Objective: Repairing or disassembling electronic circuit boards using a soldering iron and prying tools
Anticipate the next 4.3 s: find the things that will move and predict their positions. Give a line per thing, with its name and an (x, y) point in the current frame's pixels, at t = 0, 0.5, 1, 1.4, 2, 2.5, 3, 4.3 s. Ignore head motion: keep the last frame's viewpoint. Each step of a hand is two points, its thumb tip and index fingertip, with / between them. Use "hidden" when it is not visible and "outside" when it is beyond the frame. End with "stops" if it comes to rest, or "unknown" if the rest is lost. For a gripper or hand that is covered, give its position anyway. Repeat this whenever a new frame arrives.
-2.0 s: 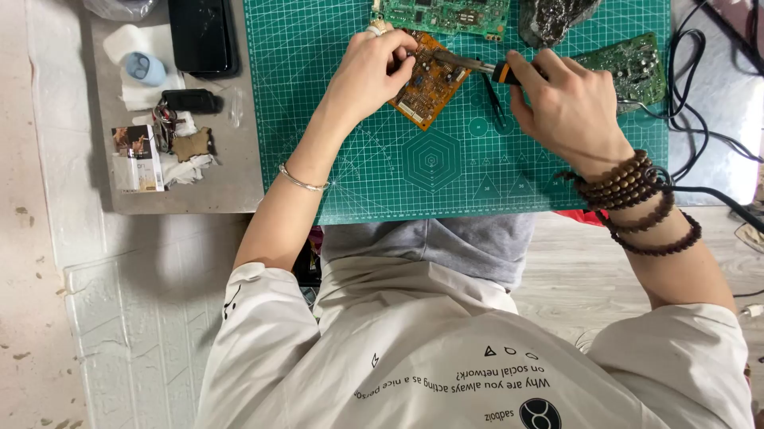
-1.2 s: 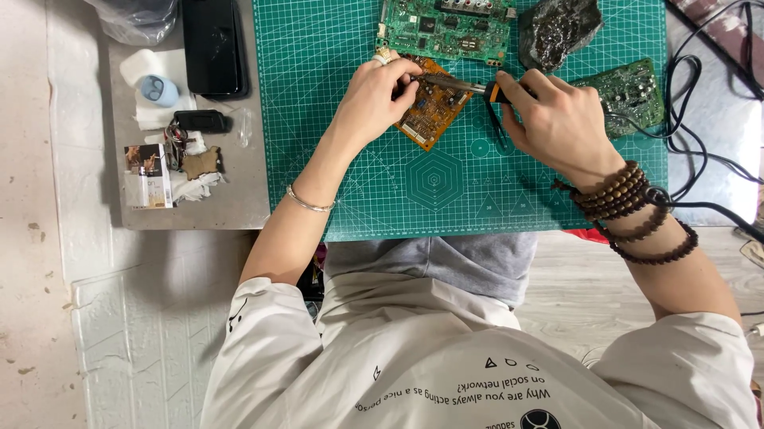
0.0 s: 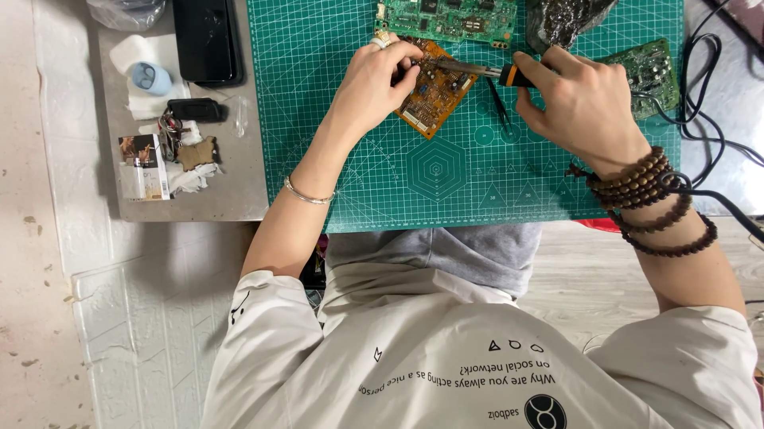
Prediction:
soldering iron with black and orange handle: (511, 75) (508, 74) (509, 71) (506, 70) (505, 63) (505, 55) (506, 57) (506, 84)
right hand: (521, 81)/(519, 53) (515, 84)/(516, 50) (517, 79)/(516, 48) (515, 75)/(515, 46) (509, 63)/(513, 45) (508, 57)/(513, 36) (511, 65)/(511, 37) (504, 98)/(516, 73)

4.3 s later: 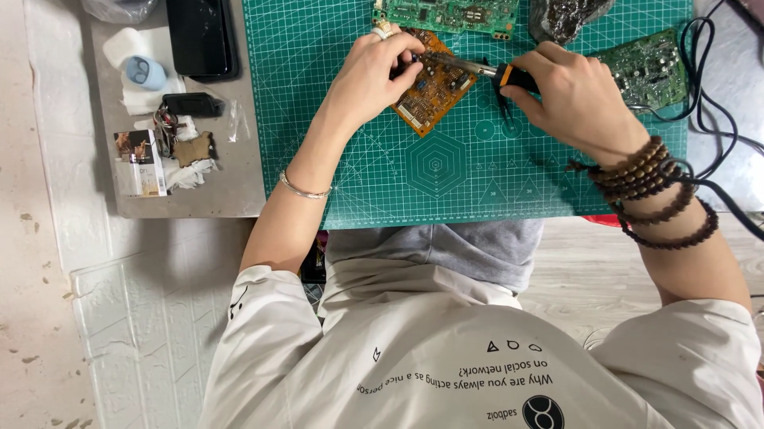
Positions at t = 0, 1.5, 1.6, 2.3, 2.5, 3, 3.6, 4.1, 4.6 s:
soldering iron with black and orange handle: (506, 75) (508, 72) (507, 78) (503, 85) (497, 78) (492, 81) (491, 87) (495, 83) (495, 64)
orange circuit board: (430, 82) (427, 87) (427, 88) (422, 73) (415, 64) stops
large light green circuit board: (445, 13) (445, 13) (445, 13) (445, 13) outside outside stops
left hand: (421, 69)/(422, 54) (415, 68)/(409, 61) (416, 69)/(408, 65) (444, 79)/(414, 12) (447, 92)/(408, 5) (446, 86)/(392, 4) (448, 89)/(387, 2) (445, 88)/(387, 7) (439, 89)/(397, 12)
right hand: (504, 90)/(516, 63) (514, 85)/(520, 72) (509, 91)/(520, 80) (493, 97)/(521, 86) (487, 91)/(515, 83) (483, 92)/(511, 80) (480, 94)/(511, 92) (482, 91)/(509, 86) (459, 52)/(466, 39)

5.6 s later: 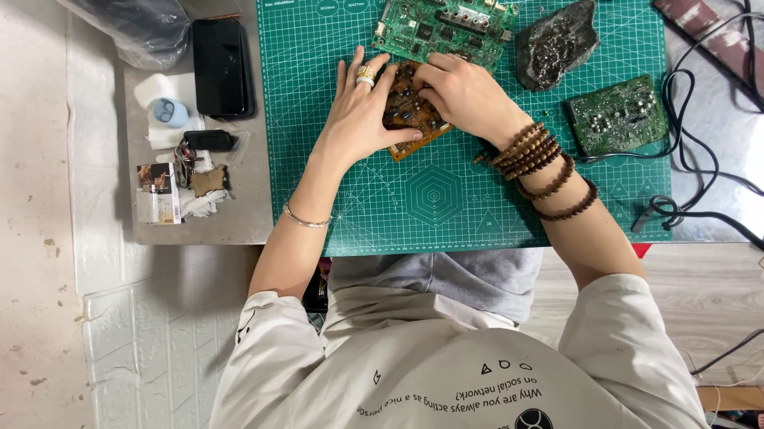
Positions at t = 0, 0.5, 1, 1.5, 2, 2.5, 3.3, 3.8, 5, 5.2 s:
left hand: (421, 136)/(393, 67) (421, 139)/(393, 70) (418, 144)/(395, 72) (407, 98)/(406, 84) (412, 98)/(411, 90) (401, 98)/(403, 92) (403, 97)/(403, 95) (409, 89)/(402, 95) stops
right hand: (422, 89)/(422, 86) (417, 89)/(423, 85) (417, 93)/(423, 90) (455, 76)/(459, 63) (456, 85)/(475, 86) (424, 110)/(428, 102) (422, 115)/(424, 100) stops

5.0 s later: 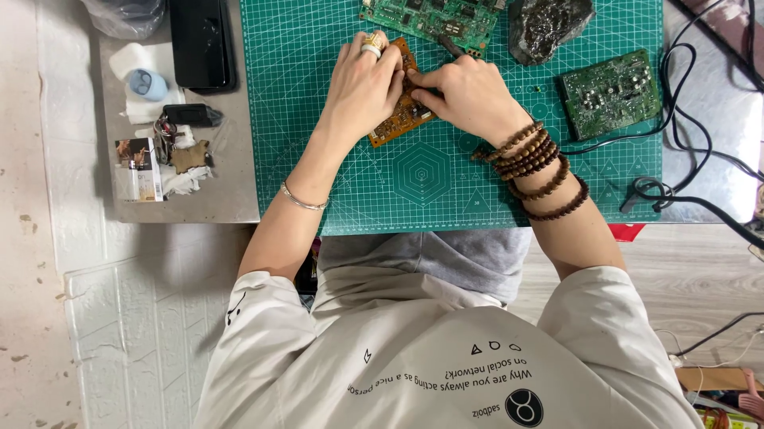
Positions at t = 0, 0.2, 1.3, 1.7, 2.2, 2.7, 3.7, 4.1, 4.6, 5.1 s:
soldering iron with black and orange handle: (483, 72) (483, 72) (483, 72) (483, 72) (483, 72) (483, 72) (493, 93) (493, 87) (472, 98) (467, 100)
left hand: (399, 69)/(391, 69) (399, 70)/(390, 69) (403, 73)/(406, 65) (399, 75)/(401, 66) (401, 75)/(400, 67) (397, 69)/(389, 69) (397, 70)/(392, 79) (394, 68)/(393, 73) (392, 71)/(389, 69) (392, 72)/(385, 67)
right hand: (417, 90)/(411, 78) (416, 90)/(411, 78) (418, 91)/(412, 81) (416, 92)/(411, 77) (416, 92)/(412, 77) (416, 91)/(412, 77) (476, 113)/(506, 92) (504, 97)/(503, 78) (480, 107)/(478, 82) (473, 107)/(474, 82)

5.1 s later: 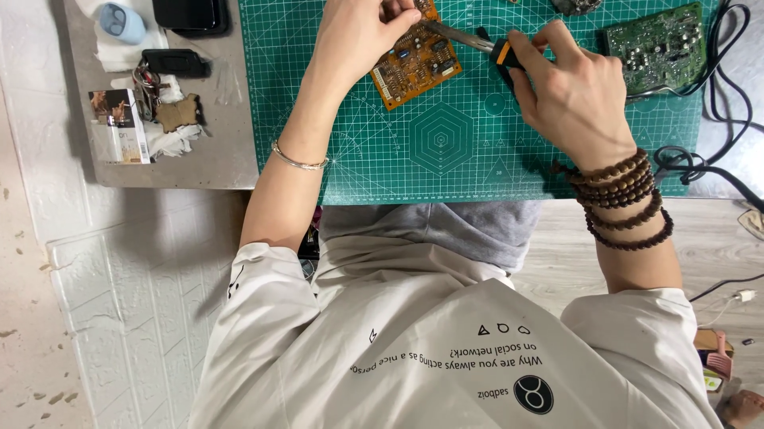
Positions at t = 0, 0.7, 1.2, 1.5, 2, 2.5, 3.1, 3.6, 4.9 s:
soldering iron with black and orange handle: (504, 52) (513, 33) (514, 29) (512, 37) (510, 36) stops
left hand: (414, 15)/(407, 9) (419, 24)/(415, 18) (419, 19)/(412, 17) (425, 26)/(419, 18) (422, 29)/(413, 22) (412, 28)/(404, 20) (413, 17)/(399, 15) (418, 17)/(408, 19) (402, 29)/(413, 14)
right hand: (509, 61)/(513, 30) (521, 40)/(524, 24) (513, 39)/(526, 7) (503, 47)/(533, 33) (494, 50)/(533, 31) (495, 49)/(529, 32) (495, 47)/(530, 33) (496, 47)/(533, 36) (495, 39)/(509, 10)

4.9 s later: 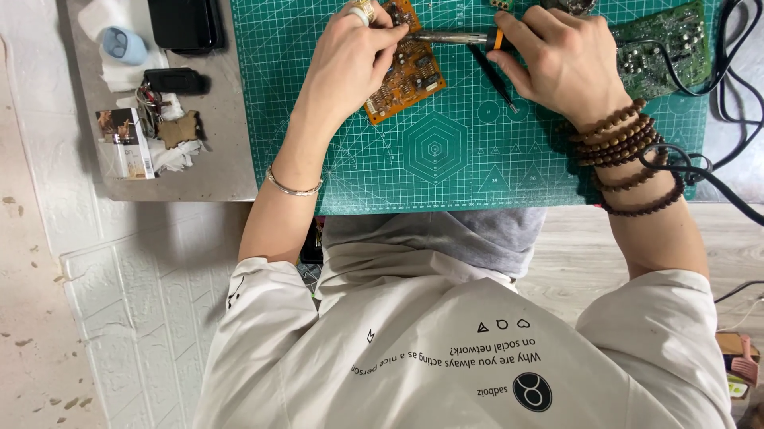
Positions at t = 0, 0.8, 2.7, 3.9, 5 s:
soldering iron with black and orange handle: (499, 39) (501, 32) (499, 44) (528, 32) (528, 32)
orange circuit board: (392, 63) (392, 61) hidden (403, 75) (409, 88)
right hand: (487, 47)/(501, 18) (489, 42)/(507, 23) (481, 53)/(509, 35) (449, 29)/(452, 25) (410, 55)/(416, 52)

